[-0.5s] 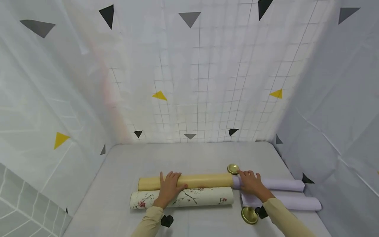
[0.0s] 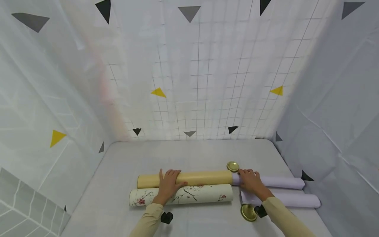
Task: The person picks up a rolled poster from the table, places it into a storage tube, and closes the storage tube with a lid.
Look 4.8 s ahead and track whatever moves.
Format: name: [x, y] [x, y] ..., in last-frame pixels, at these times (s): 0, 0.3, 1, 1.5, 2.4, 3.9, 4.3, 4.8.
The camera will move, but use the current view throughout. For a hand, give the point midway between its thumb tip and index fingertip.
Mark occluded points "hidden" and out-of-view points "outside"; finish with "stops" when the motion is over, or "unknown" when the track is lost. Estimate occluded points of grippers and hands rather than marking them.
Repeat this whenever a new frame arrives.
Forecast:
rolled pale lavender poster: [268, 181] [269, 182] [270, 182] [270, 182] [260, 177] [252, 175] [244, 173] [243, 172]
right hand: [243, 180] [244, 180] [245, 179] [246, 176] [236, 171] [251, 175] [244, 173] [239, 171]

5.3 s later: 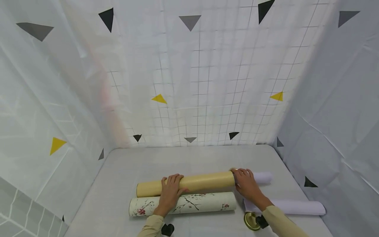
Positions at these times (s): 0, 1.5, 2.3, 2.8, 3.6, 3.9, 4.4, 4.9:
rolled pale lavender poster: [255, 178] [243, 175] [241, 174] [246, 173] [238, 178] stops
right hand: [237, 178] [243, 176] [243, 174] [236, 176] [242, 177] [247, 179] [245, 178] [240, 178]

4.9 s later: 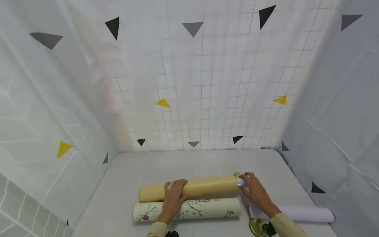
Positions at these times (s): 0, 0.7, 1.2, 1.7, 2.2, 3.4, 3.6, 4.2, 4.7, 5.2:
round gold metal lid: [238, 175] [238, 175] [238, 175] [238, 175] [238, 175] [238, 175] [238, 176] [240, 181] [240, 183] [240, 185]

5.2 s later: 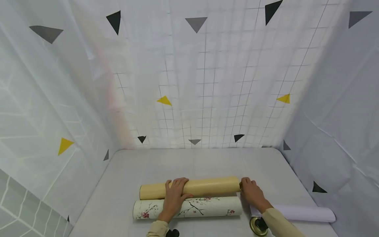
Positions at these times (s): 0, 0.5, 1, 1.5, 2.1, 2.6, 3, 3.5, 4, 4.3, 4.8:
right hand: [246, 188] [244, 186] [244, 188] [244, 186] [243, 179] [241, 178] [240, 177] [238, 176] [235, 174] [234, 171] [233, 170]

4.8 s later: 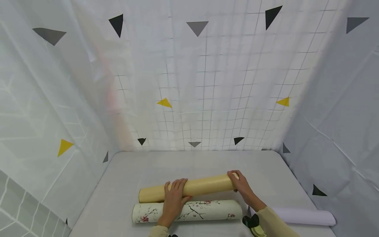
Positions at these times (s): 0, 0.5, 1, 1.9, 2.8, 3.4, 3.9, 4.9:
left hand: [194, 189] [194, 189] [194, 190] [193, 190] [194, 190] [194, 189] [194, 191] [206, 210]
right hand: [233, 173] [231, 171] [231, 173] [228, 182] [227, 187] stops

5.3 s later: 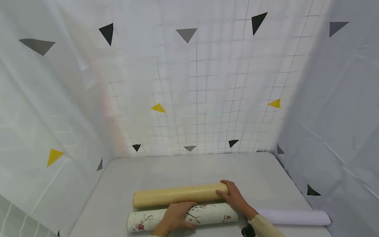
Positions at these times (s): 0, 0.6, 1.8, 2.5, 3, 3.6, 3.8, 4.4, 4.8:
rolled pale lavender poster: [288, 217] [288, 217] [288, 217] [284, 215] [277, 212] [275, 210] stops
left hand: [202, 218] [202, 216] [201, 216] [201, 215] [199, 211] [198, 209] stops
right hand: [223, 187] [240, 184] [253, 214] [246, 208] [238, 203] [237, 199] stops

